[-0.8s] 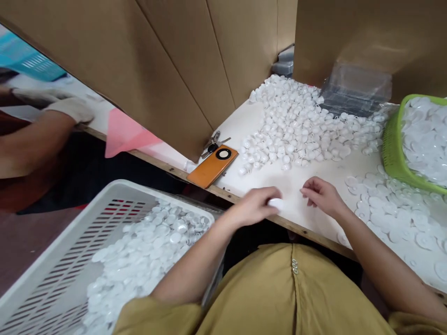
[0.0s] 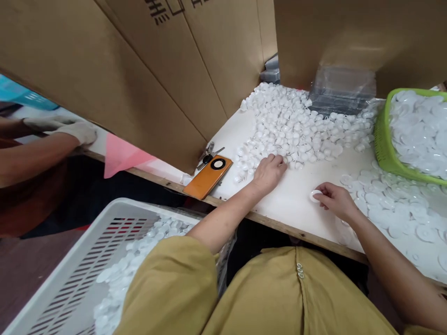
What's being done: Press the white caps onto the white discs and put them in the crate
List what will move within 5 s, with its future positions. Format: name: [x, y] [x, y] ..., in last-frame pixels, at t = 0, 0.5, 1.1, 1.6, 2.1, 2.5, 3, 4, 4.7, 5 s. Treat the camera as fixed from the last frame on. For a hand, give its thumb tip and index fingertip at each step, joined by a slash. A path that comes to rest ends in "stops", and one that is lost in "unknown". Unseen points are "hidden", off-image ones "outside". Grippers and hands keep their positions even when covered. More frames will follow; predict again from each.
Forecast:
white plastic disc: [316, 195] [300, 195] [298, 193] [279, 202] hidden hidden hidden hidden hidden hidden
small white cap: [285, 161] [292, 194] [297, 192] [277, 202] hidden hidden hidden hidden hidden hidden
bunch of small white caps: hidden hidden hidden hidden hidden hidden [368, 131] [338, 135] [313, 151] [318, 155]
left hand: [283, 171]/[286, 171] [299, 203]/[299, 194] [299, 197]/[295, 191] [277, 204]/[271, 202] [165, 245]/[164, 238] [259, 191]/[250, 172] [281, 167]/[271, 154] [272, 164]/[269, 156] [279, 165]/[272, 152] [312, 202]/[320, 188]
right hand: [314, 194]/[315, 193] [298, 192]/[305, 194] [295, 193]/[302, 192] [295, 193]/[297, 197] [349, 192]/[345, 190] [349, 193]/[346, 188] [355, 185]/[355, 176] [351, 119]/[350, 124] [322, 136]/[321, 129] [324, 145]/[320, 145]

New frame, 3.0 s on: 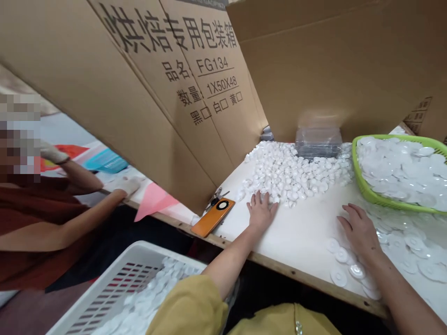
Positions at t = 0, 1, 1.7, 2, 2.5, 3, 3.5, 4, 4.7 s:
bunch of small white caps: [339, 167] [327, 172] [301, 188] [304, 191] [302, 189] [303, 193] [303, 193] hidden hidden
white plastic disc: hidden hidden hidden hidden hidden [316, 227] [310, 235] [295, 241] [294, 238]
left hand: [276, 204]/[267, 194] [268, 202]/[266, 196] [272, 202]/[267, 192] [304, 236]/[310, 221] [285, 214]/[289, 209] [300, 238]/[296, 236] [287, 246]/[292, 235] [298, 246]/[295, 242] [295, 246]/[295, 241]
right hand: [342, 216]/[342, 207] [336, 158]/[337, 162] [309, 175]/[308, 169] [310, 182]/[308, 183] [310, 186]/[311, 185] [316, 226]/[317, 228] [309, 232]/[313, 234] [291, 239]/[300, 240] [292, 239]/[299, 238]

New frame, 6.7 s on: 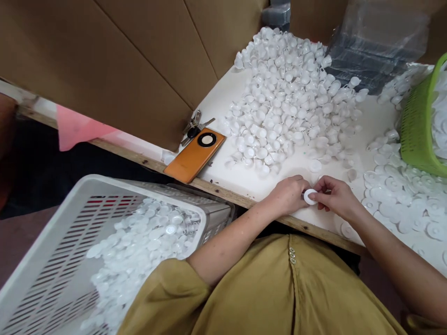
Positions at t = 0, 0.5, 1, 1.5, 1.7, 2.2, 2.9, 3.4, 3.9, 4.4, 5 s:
white plastic disc: [310, 196] [309, 193] [311, 194] [283, 189] [179, 209] hidden hidden hidden hidden hidden hidden
white plastic disc: hidden hidden hidden [321, 180] [322, 177] [329, 185] [319, 190] [318, 186] [266, 199] hidden hidden
left hand: [310, 203]/[309, 196] [311, 203]/[306, 195] [312, 201]/[308, 194] [279, 195]/[277, 188] [189, 214]/[179, 212] [249, 199]/[248, 194] [322, 195]/[315, 192] [324, 195]/[317, 186] [265, 204]/[257, 203] [239, 178]/[235, 177] [302, 190]/[303, 183]
right hand: [308, 195]/[317, 193] [307, 191]/[316, 193] [312, 187]/[320, 188] [324, 187]/[327, 180] [327, 180]/[325, 172] [334, 189]/[327, 179] [317, 188]/[322, 187] [314, 188]/[324, 185] [310, 179]/[313, 180] [315, 173]/[312, 174] [321, 176]/[320, 173]

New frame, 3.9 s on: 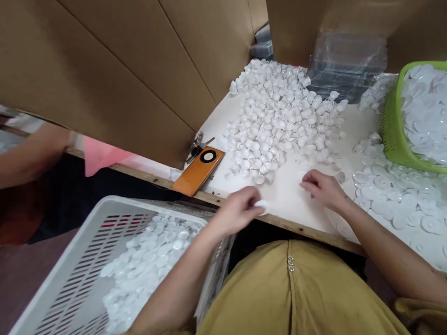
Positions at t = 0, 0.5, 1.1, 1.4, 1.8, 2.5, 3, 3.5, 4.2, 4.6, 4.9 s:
white plastic disc: hidden hidden [313, 182] [300, 190] [300, 189] [297, 187] [297, 187] [162, 220] hidden hidden hidden
small white cap: hidden hidden [299, 189] [293, 189] [294, 189] [295, 188] [295, 187] [160, 220] hidden hidden hidden
white plastic disc: hidden hidden hidden hidden hidden hidden hidden hidden [329, 192] [315, 193] [317, 189]
small white cap: hidden hidden hidden hidden hidden hidden hidden hidden [311, 192] [312, 220] [307, 209]
left hand: [260, 209]/[253, 209] [236, 188]/[233, 187] [296, 195]/[296, 188] [300, 194]/[297, 189] [300, 193]/[294, 191] [302, 195]/[295, 189] [300, 195]/[293, 189] [172, 222]/[168, 219] [309, 191]/[306, 194] [299, 188]/[304, 186] [306, 218]/[328, 221]
right hand: [302, 184]/[305, 185] [306, 178]/[305, 179] [311, 180]/[311, 178] [298, 187]/[305, 188] [297, 185]/[304, 188] [295, 187]/[303, 186] [296, 186]/[303, 186] [358, 180]/[355, 178] [331, 189]/[331, 190] [317, 193]/[316, 194] [318, 190]/[319, 190]

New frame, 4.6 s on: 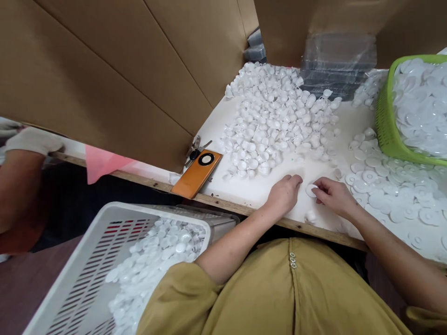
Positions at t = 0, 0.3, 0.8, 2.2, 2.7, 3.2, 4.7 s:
white plastic disc: [312, 190] [314, 186] [321, 182] [288, 186] [246, 200] hidden hidden
small white cap: [310, 217] [305, 206] [296, 189] [288, 186] [245, 200] hidden hidden
left hand: [296, 186]/[301, 184] [303, 215]/[326, 216] [298, 198]/[301, 186] [289, 189]/[283, 188] [243, 202]/[238, 205] unknown
right hand: [314, 190]/[313, 191] [315, 187]/[317, 187] [320, 180]/[324, 180] [286, 187]/[291, 182] [331, 168]/[331, 169] [308, 190]/[309, 184] [295, 184]/[303, 184]

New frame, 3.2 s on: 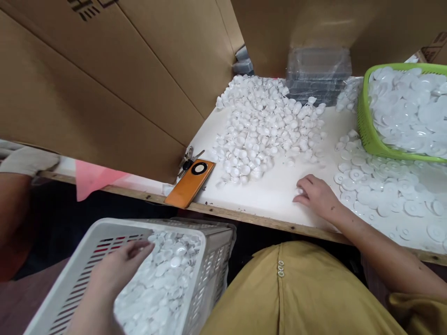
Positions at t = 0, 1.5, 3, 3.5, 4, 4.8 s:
white plastic disc: [300, 192] [291, 190] [292, 191] [290, 189] hidden hidden
right hand: [301, 192]/[301, 187] [287, 187]/[295, 186] [291, 188]/[296, 188] [288, 190]/[295, 189] [346, 165]/[346, 161] [338, 173]/[339, 170]

